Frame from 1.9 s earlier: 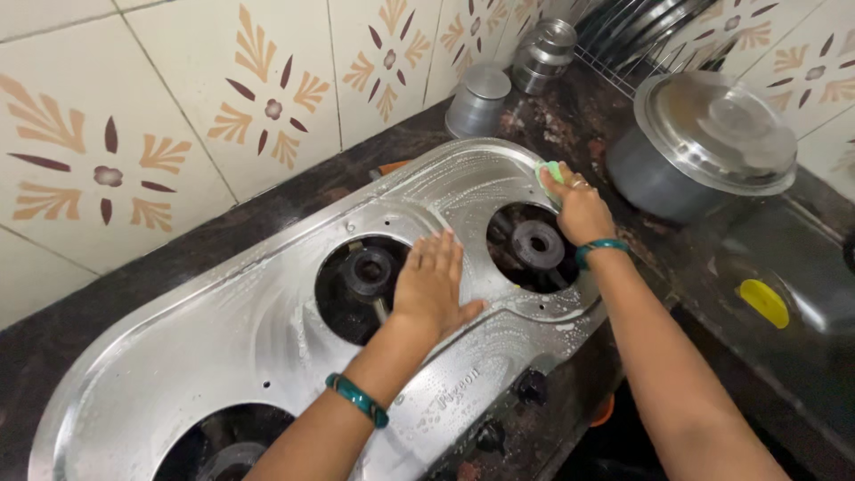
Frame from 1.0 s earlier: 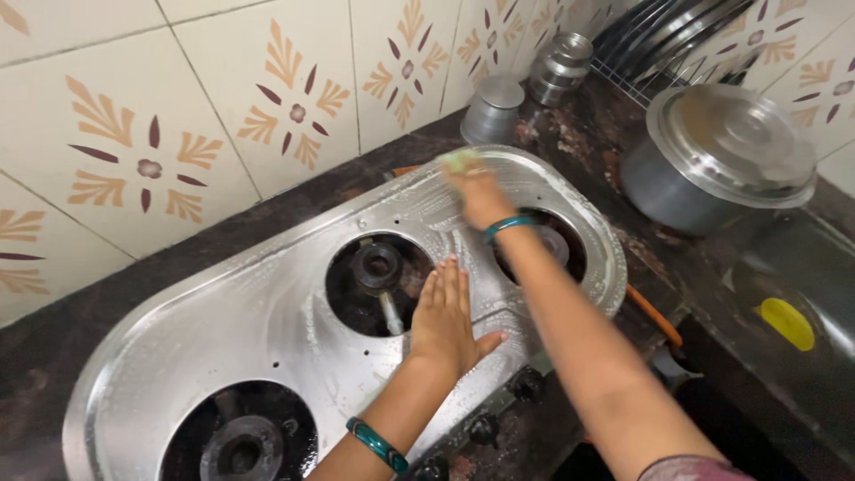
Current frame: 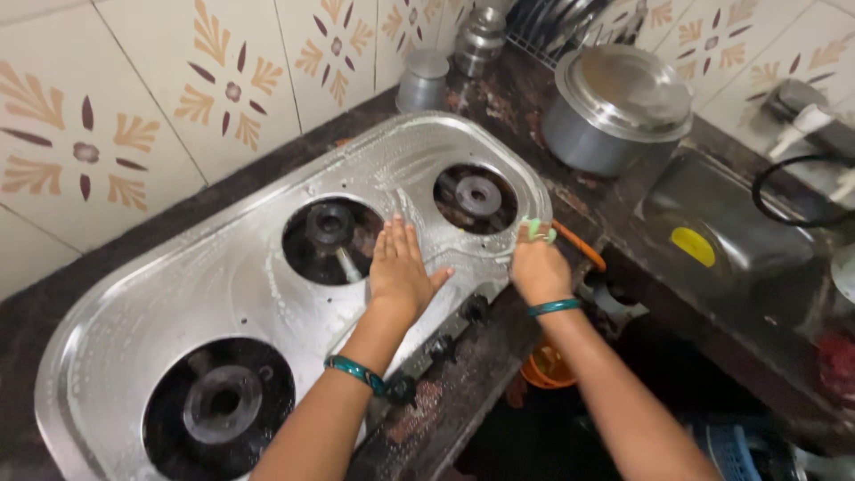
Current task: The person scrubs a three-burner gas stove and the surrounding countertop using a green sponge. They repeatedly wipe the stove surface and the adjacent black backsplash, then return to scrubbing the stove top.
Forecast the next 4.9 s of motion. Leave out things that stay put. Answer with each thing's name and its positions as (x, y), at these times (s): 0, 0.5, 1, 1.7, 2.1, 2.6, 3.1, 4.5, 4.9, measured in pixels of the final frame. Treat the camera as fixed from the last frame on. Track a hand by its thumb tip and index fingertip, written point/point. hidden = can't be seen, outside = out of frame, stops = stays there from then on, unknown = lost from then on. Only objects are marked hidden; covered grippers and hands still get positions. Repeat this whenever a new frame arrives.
green sponge: (537, 230) (456, 238) (438, 253) (359, 326) (384, 281) (355, 308) (182, 273) outside outside
left hand: (451, 267)/(407, 221) (426, 323)/(384, 272) (388, 377)/(335, 315) (380, 388)/(319, 323) (381, 389)/(309, 324) (256, 384)/(183, 346) outside outside outside
right hand: (523, 247)/(526, 229) (447, 256)/(439, 235) (445, 275)/(413, 246) (377, 346)/(350, 317) (397, 293)/(383, 274) (366, 329)/(351, 299) (202, 288)/(167, 272) outside outside

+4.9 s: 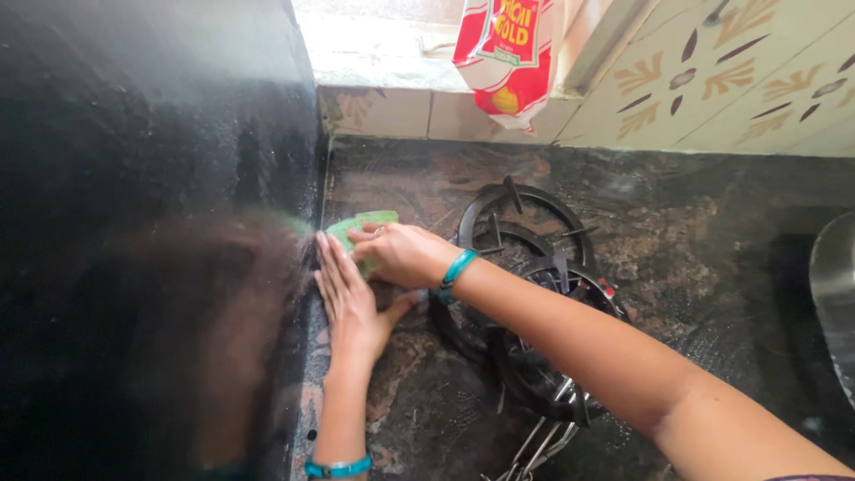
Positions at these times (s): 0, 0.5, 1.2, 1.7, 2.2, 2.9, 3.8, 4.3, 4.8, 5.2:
green sponge: (361, 234) (341, 256) (203, 385) (249, 356) (327, 199) (311, 117) (297, 238) outside (125, 300) outside
left hand: (416, 298)/(325, 238) (375, 339)/(302, 293) outside unknown
right hand: (377, 267)/(367, 263) (352, 313)/(350, 296) (243, 425)/(184, 365) (215, 414)/(250, 303) (309, 203)/(324, 164) (299, 130)/(315, 89) (277, 259)/(296, 203) (150, 5)/outside (117, 459)/(94, 291) outside

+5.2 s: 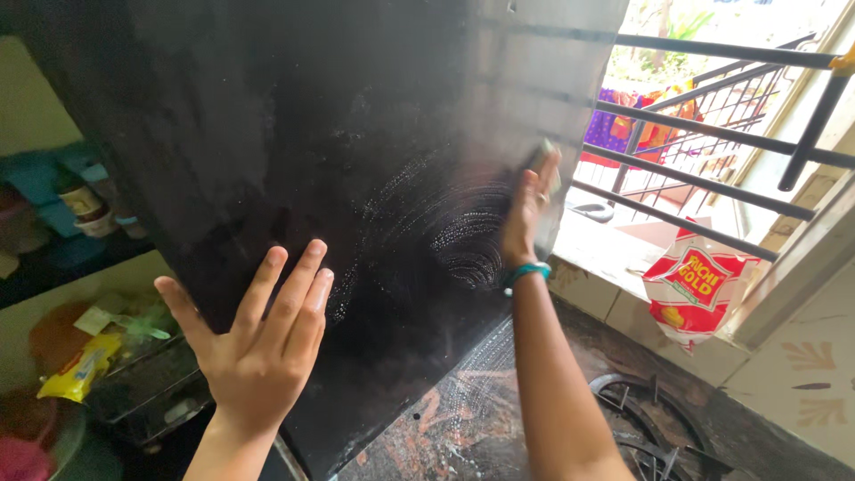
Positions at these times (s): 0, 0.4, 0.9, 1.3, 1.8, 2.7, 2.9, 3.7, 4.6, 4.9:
green sponge: (544, 163) (342, 207) (401, 142) (543, 63) (364, 290) (407, 317) (527, 272) (503, 326) (505, 309) (482, 350)
left hand: (325, 294)/(325, 283) (325, 300)/(295, 277) (301, 309)/(235, 278) (292, 320)/(219, 290) (298, 303)/(240, 272) (311, 297)/(252, 264) (305, 300)/(239, 258) (318, 314)/(256, 270) (301, 312)/(273, 269) (306, 309)/(280, 263)
right hand: (528, 169)/(553, 145) (334, 300)/(320, 241) (350, 211)/(385, 135) (518, 100)/(546, 61) (344, 353)/(361, 288) (387, 357)/(417, 306) (537, 265)/(533, 252) (506, 322)/(499, 311) (495, 310)/(518, 299) (498, 357)/(488, 335)

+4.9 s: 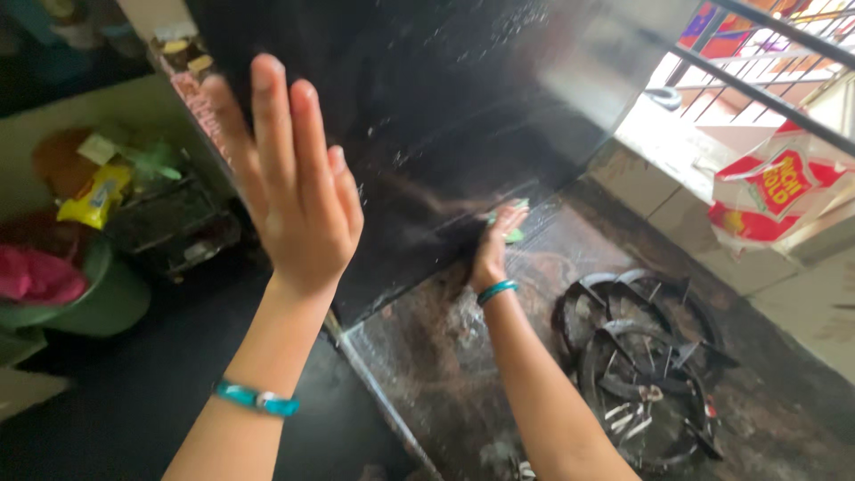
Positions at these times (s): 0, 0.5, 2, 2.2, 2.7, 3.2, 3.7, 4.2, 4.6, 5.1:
green sponge: (509, 222) (361, 326) (453, 305) (502, 248) (431, 327) (426, 328) outside outside outside (744, 418)
stack of black burner grates: (639, 367) (639, 367) (639, 367) (639, 367) (639, 367) (639, 367) (639, 367) (624, 337) (603, 287) (592, 267)
steel tongs: (617, 428) (617, 428) (617, 428) (617, 428) (617, 428) (617, 428) (617, 428) (515, 409) (496, 347) (496, 315)
left hand: (334, 148)/(302, 82) (314, 176)/(331, 110) (406, 347)/(401, 312) (407, 340)/(405, 307) (404, 328)/(387, 293) (393, 319)/(384, 289) (437, 343)/(422, 307) (577, 407)/(614, 398) (558, 338)/(594, 327) (544, 391)/(562, 360)
right hand: (524, 231)/(518, 207) (317, 321)/(379, 291) (427, 326)/(430, 307) (485, 274)/(484, 263) (420, 368)/(412, 341) (411, 366)/(398, 339) outside outside outside/(688, 477) (710, 414)/(714, 382)

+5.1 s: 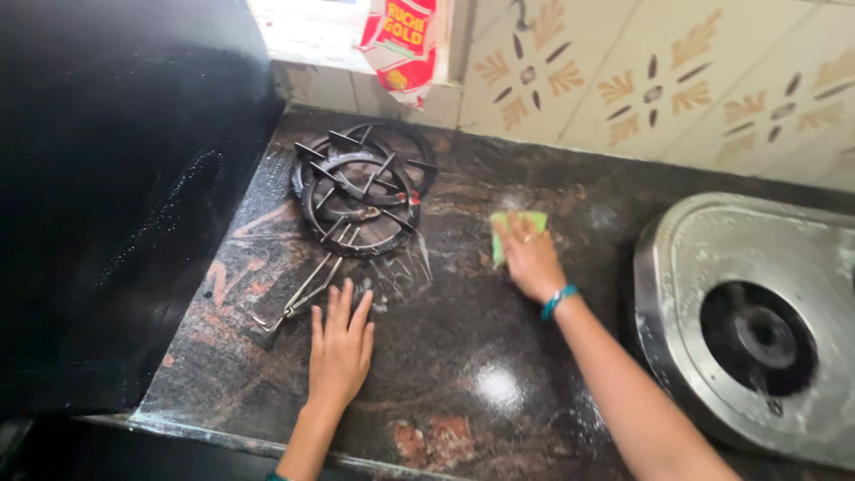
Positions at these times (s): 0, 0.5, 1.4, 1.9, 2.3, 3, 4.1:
green sponge: (517, 232) (434, 367) (466, 319) (330, 327) (419, 382) (538, 457) (503, 344)
left hand: (370, 323)/(366, 289) (399, 324)/(384, 287) (231, 369)/(251, 353) (178, 378)/(205, 350) (198, 373)/(215, 347) (376, 389)/(369, 355) (469, 291)/(467, 268)
right hand: (497, 246)/(488, 221) (450, 385)/(421, 356) (470, 351)/(463, 334) (328, 357)/(308, 329) (423, 412)/(416, 393) outside/(526, 454) (534, 372)/(524, 345)

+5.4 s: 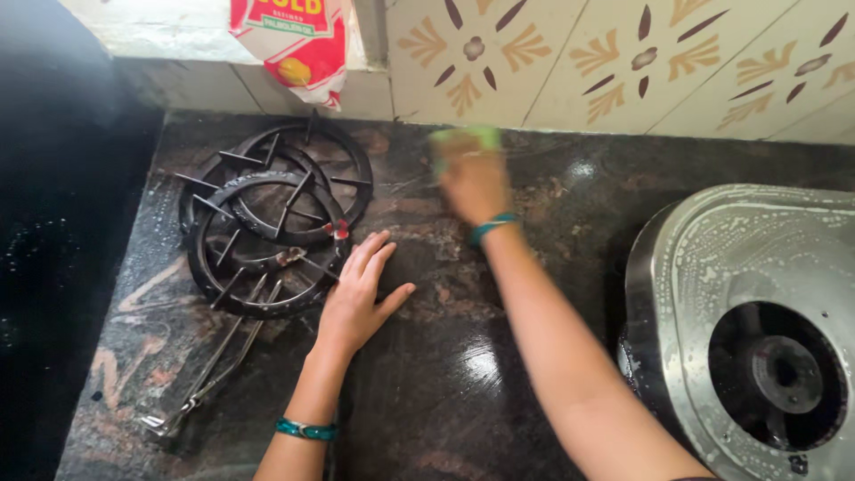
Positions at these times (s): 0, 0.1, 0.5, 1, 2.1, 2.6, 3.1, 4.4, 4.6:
green sponge: (464, 148) (556, 144) (447, 314) (515, 328) (462, 455) outside outside outside outside
left hand: (408, 290)/(388, 246) (405, 289)/(386, 247) (381, 336)/(374, 299) outside outside outside outside (664, 454)/(658, 435) (641, 419)/(630, 382)
right hand: (449, 176)/(443, 146) (522, 162)/(527, 131) (455, 346)/(442, 316) (500, 358)/(488, 323) outside/(432, 476) outside outside outside outside

